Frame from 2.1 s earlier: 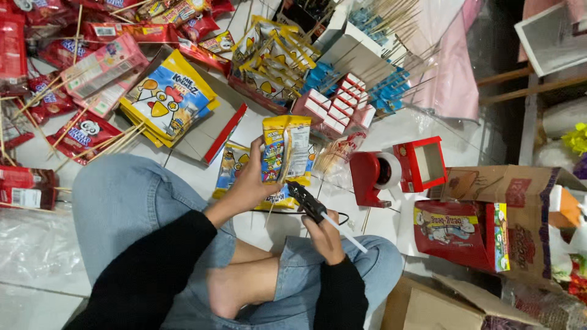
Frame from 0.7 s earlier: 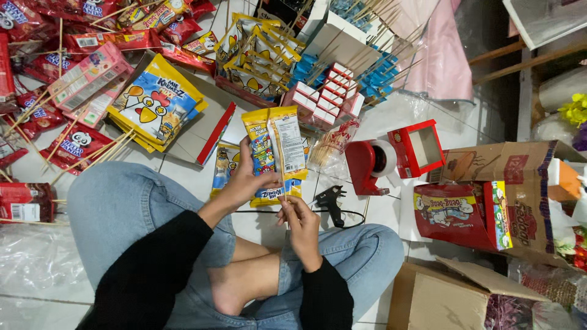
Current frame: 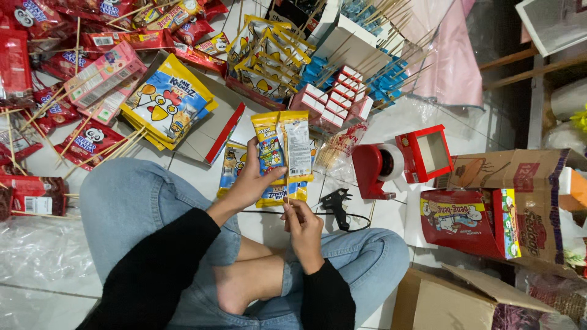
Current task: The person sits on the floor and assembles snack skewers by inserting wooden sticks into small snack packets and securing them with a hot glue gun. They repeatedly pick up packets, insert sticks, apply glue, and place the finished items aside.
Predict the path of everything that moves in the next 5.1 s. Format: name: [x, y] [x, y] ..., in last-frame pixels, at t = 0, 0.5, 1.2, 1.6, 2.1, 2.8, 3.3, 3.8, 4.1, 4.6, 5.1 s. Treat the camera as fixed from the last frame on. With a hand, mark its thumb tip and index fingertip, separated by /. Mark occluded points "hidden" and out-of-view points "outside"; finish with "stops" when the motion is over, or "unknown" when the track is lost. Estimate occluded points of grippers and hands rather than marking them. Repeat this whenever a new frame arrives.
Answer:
yellow and blue Mie Kremezz snack packet: [283, 148] [299, 168] [316, 193] [300, 182] [290, 177] [289, 177] [293, 180] [301, 188] [310, 196] [308, 195] [310, 200]
wooden skewer: [286, 194] [284, 211] [280, 236] [276, 229] [274, 223] [275, 223] [278, 223] [279, 232] [281, 240] stops
left hand: [285, 169]/[267, 136] [296, 185]/[282, 152] [310, 216]/[307, 177] [297, 200]/[285, 167] [290, 195]/[280, 170] [289, 197]/[280, 172] [293, 198]/[284, 171] [303, 209]/[287, 170] [308, 219]/[296, 179] [304, 218]/[297, 180] [304, 225]/[299, 183]
right hand: [288, 206]/[284, 201] [315, 185]/[328, 177] [339, 179]/[343, 182] [401, 193]/[399, 188] [393, 191]/[393, 191] [388, 198]/[396, 207] [384, 200]/[388, 203] [395, 207]/[394, 206] [329, 197]/[329, 195] [314, 194]/[328, 168] [336, 185]/[360, 174]

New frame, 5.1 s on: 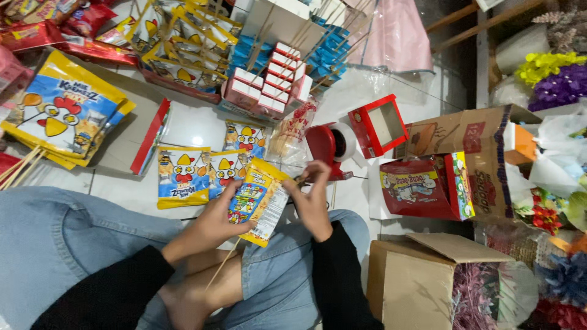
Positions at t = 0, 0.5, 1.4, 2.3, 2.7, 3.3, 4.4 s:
yellow and blue Mie Kremezz snack packet: [259, 202] [240, 178] [234, 177] [242, 179] [242, 180] [236, 173] [91, 100]
wooden skewer: [230, 254] [235, 230] [232, 229] [236, 238] [230, 241] [211, 243] hidden
left hand: [255, 230]/[245, 184] [250, 210]/[221, 166] [243, 209]/[223, 168] [250, 222]/[224, 171] [244, 225]/[223, 169] [227, 218]/[213, 164] [93, 154]/[67, 108]
right hand: [283, 181]/[308, 166] [348, 169]/[347, 169] [349, 185]/[351, 184] [333, 192]/[335, 189] [238, 210]/[242, 205] [223, 200]/[257, 166] [233, 199]/[248, 178]

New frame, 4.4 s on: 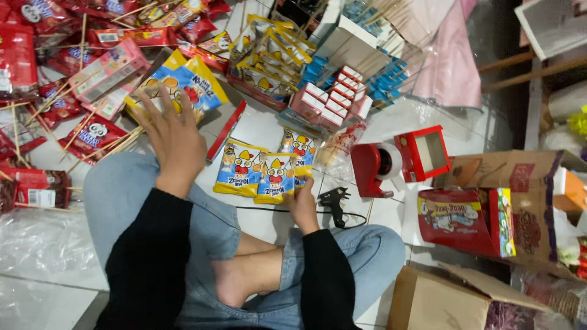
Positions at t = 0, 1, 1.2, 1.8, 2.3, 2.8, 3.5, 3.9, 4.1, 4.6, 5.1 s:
yellow and blue Mie Kremezz snack packet: [194, 92] [216, 121] stops
yellow and blue Mie Kremezz snack packet: [277, 177] [295, 185] [293, 184] [296, 182] [289, 174] [275, 161] [281, 158] [274, 152] [280, 150] [275, 143] [284, 143]
wooden skewer: hidden hidden hidden hidden hidden hidden hidden hidden hidden [342, 169] [322, 215]
left hand: [190, 134]/[182, 94] [298, 182]/[303, 171] [298, 179]/[301, 168] [294, 168]/[299, 172] [279, 155]/[281, 160] [260, 136]/[265, 148] [286, 165]/[271, 143] [277, 156]/[262, 134] [288, 162]/[270, 133] [280, 162]/[268, 135] [290, 171]/[279, 143]
right hand: [283, 195]/[299, 179] [294, 188]/[309, 175] [294, 188]/[305, 175] [293, 186]/[288, 177] [292, 190]/[290, 189] [297, 190]/[299, 190] [336, 173]/[333, 171] [332, 161]/[337, 168] [335, 160]/[336, 167] [339, 172]/[341, 175] [322, 242]/[320, 235]

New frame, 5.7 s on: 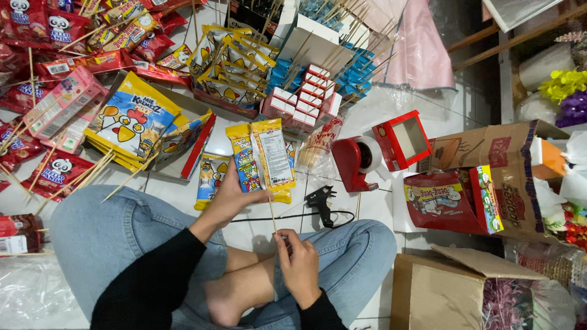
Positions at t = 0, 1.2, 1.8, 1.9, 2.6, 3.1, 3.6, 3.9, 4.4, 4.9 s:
black hot glue gun: [320, 202] [318, 193] [300, 194] [300, 194] [295, 202] [291, 208] [290, 213] [315, 204] [315, 202] [331, 214]
yellow and blue Mie Kremezz snack packet: [260, 158] [265, 163] [271, 168] [271, 169] [268, 168] [265, 165] [264, 163] [262, 161] [263, 160] [257, 158]
left hand: [271, 195]/[253, 154] [270, 197]/[245, 153] [269, 201]/[253, 158] [270, 201]/[253, 158] [269, 207]/[250, 158] [269, 204]/[249, 155] [268, 204]/[247, 154] [269, 203]/[243, 153] [268, 208]/[252, 155] [267, 198]/[248, 154]
right hand: [278, 238]/[277, 236] [307, 207]/[306, 212] [292, 212]/[287, 208] [292, 212]/[286, 209] [290, 220]/[286, 218] [287, 226]/[284, 224] [288, 232]/[286, 230] [312, 217]/[312, 218] [318, 216]/[329, 210] [322, 228]/[321, 214]

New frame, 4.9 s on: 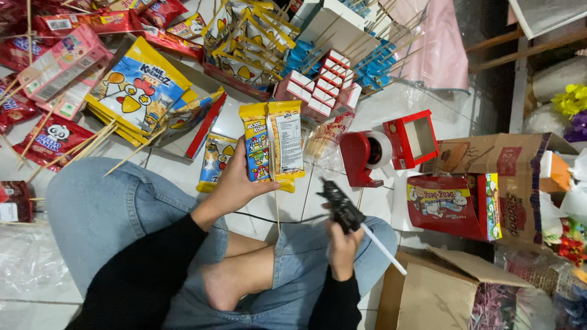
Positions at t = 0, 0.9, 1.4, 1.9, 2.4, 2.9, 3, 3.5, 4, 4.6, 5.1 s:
black hot glue gun: [341, 207] [318, 203] [319, 192] stops
yellow and blue Mie Kremezz snack packet: [272, 142] [278, 148] [272, 143] [273, 146] [274, 150] [272, 153] [272, 154] [275, 158] [292, 178] [289, 185] [284, 177]
wooden skewer: [276, 197] [274, 200] [279, 197] [281, 197] [284, 199] [280, 199] [281, 200] [276, 209] [271, 223] [266, 237] [273, 226]
left hand: [280, 185]/[262, 137] [281, 193]/[257, 136] [282, 190]/[251, 134] [287, 192]/[257, 139] [273, 180]/[261, 141] [275, 176]/[257, 143] [278, 174]/[259, 142] [282, 176]/[267, 150] [289, 199]/[284, 170] [291, 203]/[273, 166] [287, 192]/[277, 166]
right hand: [330, 220]/[329, 206] [313, 220]/[313, 217] [323, 208]/[334, 195] [280, 208]/[272, 205] [283, 208]/[279, 202] [279, 210]/[278, 204] [280, 211]/[278, 206] [293, 209]/[302, 200] [309, 167]/[311, 171] [357, 177]/[365, 174] [380, 176]/[379, 179]

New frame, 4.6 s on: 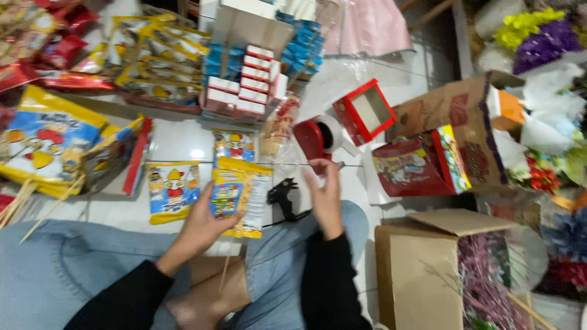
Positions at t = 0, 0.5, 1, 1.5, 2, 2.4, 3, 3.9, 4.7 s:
yellow and blue Mie Kremezz snack packet: [239, 196] [230, 191] [234, 192] [237, 194] [259, 206] [256, 209] [259, 212] [247, 189] [219, 164]
wooden skewer: [227, 257] [231, 243] [236, 244] [236, 245] [243, 259] [239, 263] [239, 269] [240, 245] [224, 226]
left hand: [244, 215]/[219, 182] [237, 205]/[222, 181] [241, 205]/[227, 184] [243, 209]/[230, 187] [267, 225]/[248, 189] [262, 226]/[251, 195] [261, 226]/[241, 193] [251, 220]/[225, 179] [232, 201]/[199, 160]
right hand: [304, 169]/[312, 163] [338, 159]/[338, 162] [346, 167]/[343, 168] [341, 184]/[340, 184] [280, 203]/[279, 199] [264, 206]/[265, 200] [301, 185]/[320, 161] [338, 173]/[339, 174] [243, 189]/[242, 187]

